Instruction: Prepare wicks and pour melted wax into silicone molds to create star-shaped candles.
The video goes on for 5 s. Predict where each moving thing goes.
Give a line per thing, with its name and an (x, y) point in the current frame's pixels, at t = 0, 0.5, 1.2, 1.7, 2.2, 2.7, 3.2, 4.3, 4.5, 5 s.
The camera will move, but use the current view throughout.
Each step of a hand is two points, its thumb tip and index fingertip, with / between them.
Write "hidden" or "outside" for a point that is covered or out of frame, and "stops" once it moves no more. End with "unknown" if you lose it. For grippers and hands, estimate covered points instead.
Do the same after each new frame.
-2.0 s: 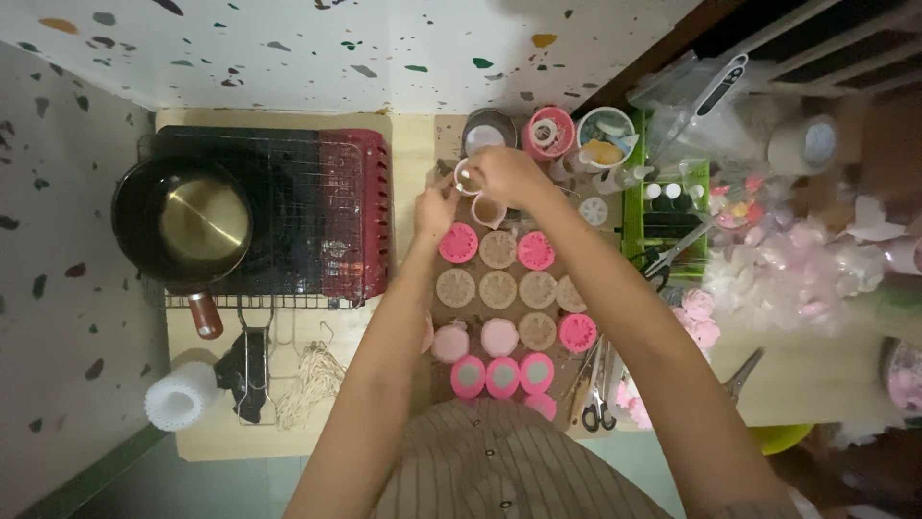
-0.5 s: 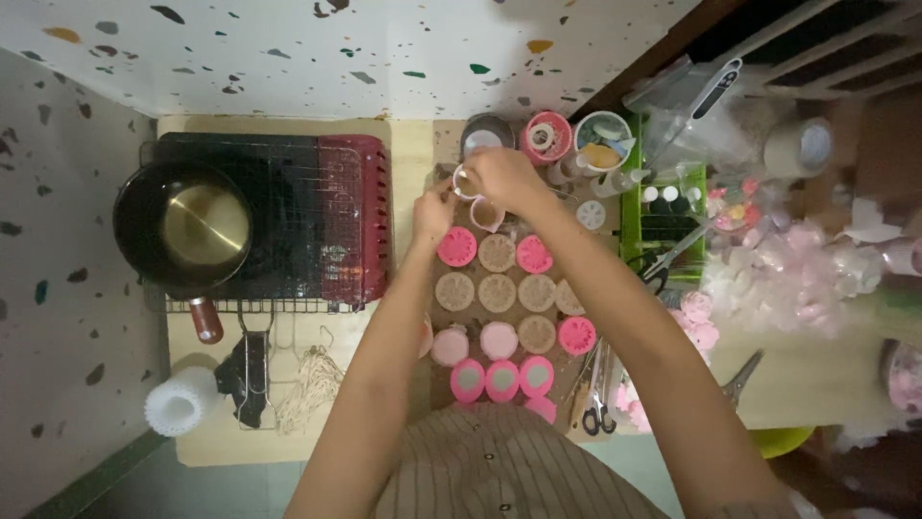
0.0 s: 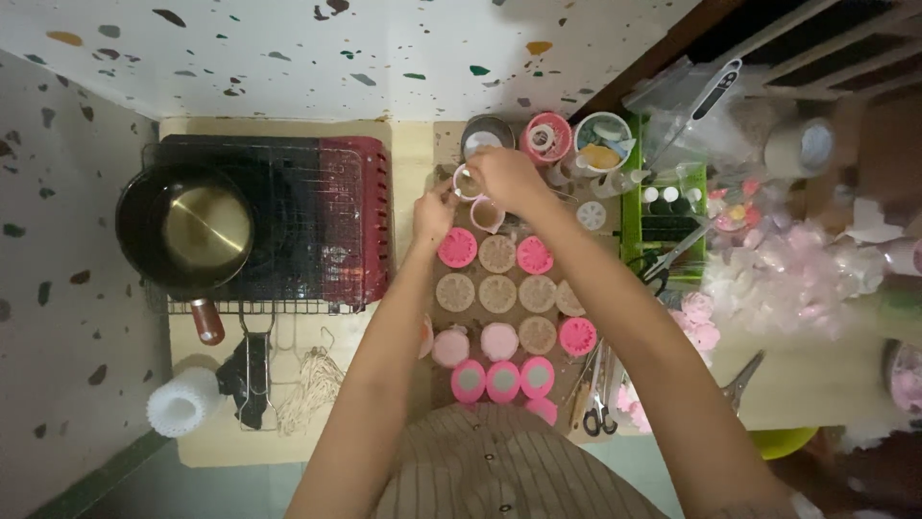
small metal spoon: (468, 183) (486, 190) (495, 222) stops
left hand: (456, 194)/(454, 177) (453, 192)/(448, 182) (471, 217)/(469, 204) stops
right hand: (470, 172)/(474, 171) (494, 192)/(490, 182) (504, 226)/(500, 218) (496, 219)/(487, 213) (498, 220)/(485, 213) (493, 218)/(489, 211) (496, 216)/(489, 210) (491, 217)/(492, 212) (497, 216)/(499, 214) (496, 214)/(488, 209)

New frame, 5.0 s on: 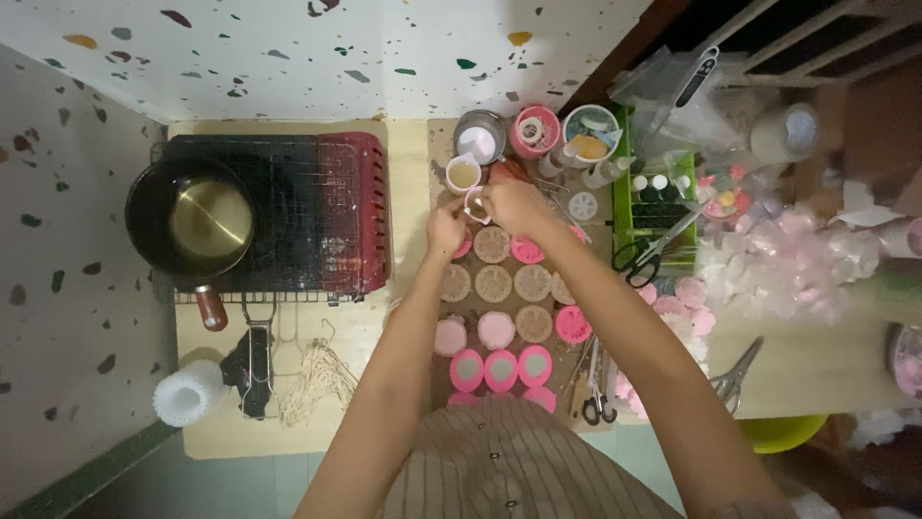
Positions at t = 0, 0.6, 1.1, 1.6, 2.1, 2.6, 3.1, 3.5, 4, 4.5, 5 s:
small metal spoon: (478, 206) (477, 206) (502, 207) (502, 222) (475, 174) (465, 168) (464, 172) stops
left hand: (464, 211)/(467, 199) (463, 211)/(466, 195) (446, 211)/(451, 198) (416, 232)/(413, 227) (389, 429)/(390, 414) unknown
right hand: (482, 201)/(475, 198) (480, 200)/(483, 197) (513, 221)/(510, 208) (520, 247)/(516, 234) (488, 162)/(485, 155) (469, 162)/(466, 156) (468, 166)/(467, 160) (465, 170)/(466, 166) stops

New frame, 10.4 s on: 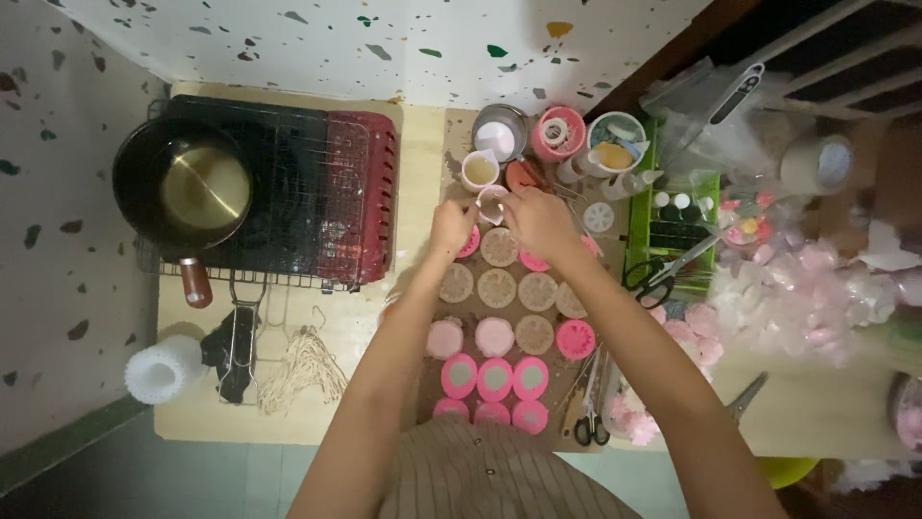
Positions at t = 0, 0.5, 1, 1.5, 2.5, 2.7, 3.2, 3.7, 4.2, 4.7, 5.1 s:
small metal spoon: (497, 206) (494, 204) (493, 205) (495, 205) (515, 224) (516, 237) (489, 300) (413, 348) (403, 349) hidden hidden
small metal stirring spoon: hidden hidden hidden hidden hidden hidden hidden hidden hidden (524, 230) (500, 216)
left hand: (477, 205)/(474, 209) (477, 203)/(479, 204) (474, 206)/(473, 211) (473, 206)/(475, 213) (444, 241)/(447, 256) (411, 343)/(419, 361) (352, 405)/(363, 425) (365, 379)/(373, 403) (355, 351)/(362, 376) (431, 279)/(435, 269) (482, 210)/(485, 203)
right hand: (503, 212)/(495, 197) (496, 205)/(494, 198) (499, 205)/(500, 200) (501, 204)/(498, 197) (535, 246)/(531, 231) (537, 259)/(532, 245) (538, 294)/(527, 294) (434, 363)/(432, 351) (420, 398)/(421, 380) (555, 240)/(559, 231) (504, 219)/(498, 205)

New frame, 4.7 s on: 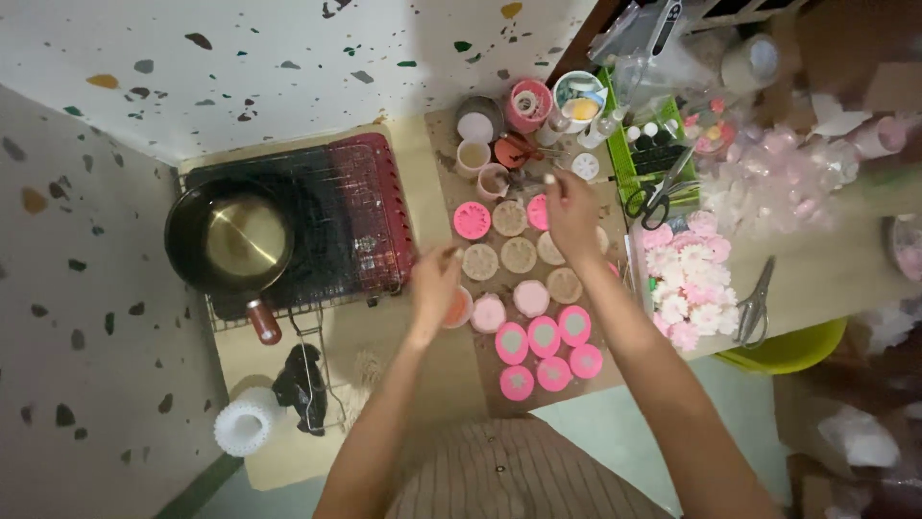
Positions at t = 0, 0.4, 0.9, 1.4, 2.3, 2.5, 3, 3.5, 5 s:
small metal stirring spoon: (527, 180) (501, 181) (496, 174) (496, 177) (498, 173) (496, 173) (498, 175) (516, 179) hidden
left hand: (457, 255)/(457, 247) (479, 190)/(479, 185) (481, 192)/(480, 191) (482, 193)/(480, 189) (481, 189)/(480, 188) (482, 191)/(480, 188) (481, 190)/(478, 190) (472, 197)/(468, 190) outside/(438, 511)
right hand: (557, 179)/(557, 172) (505, 182)/(496, 172) (501, 172)/(499, 167) (504, 173)/(505, 172) (504, 170)/(504, 166) (504, 170)/(503, 169) (505, 172)/(502, 168) (520, 196)/(516, 183) (563, 316)/(560, 304)

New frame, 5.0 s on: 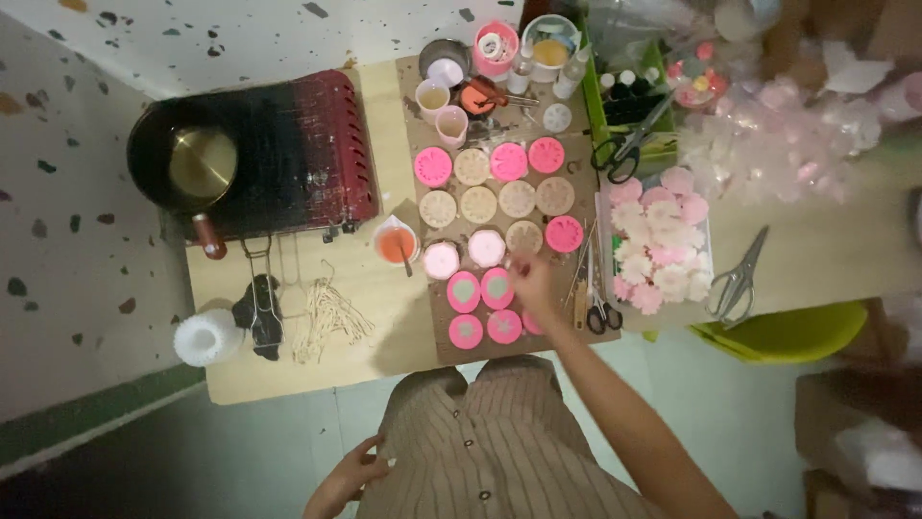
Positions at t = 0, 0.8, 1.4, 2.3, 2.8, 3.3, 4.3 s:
pink silicone star mold: (534, 321) (534, 321) (536, 346) (625, 360) (642, 363) (637, 334) (651, 329)
left hand: (392, 460)/(377, 443) (377, 480)/(377, 476) (490, 398)/(492, 398) (632, 371)/(639, 354) (658, 378)/(657, 354) (649, 342)/(647, 315) (663, 347)/(662, 320)
right hand: (511, 269)/(509, 257) (545, 293)/(541, 282) (530, 364)/(552, 329) (659, 369)/(640, 361) (671, 355)/(662, 349) (676, 333)/(659, 324) (699, 317)/(687, 305)

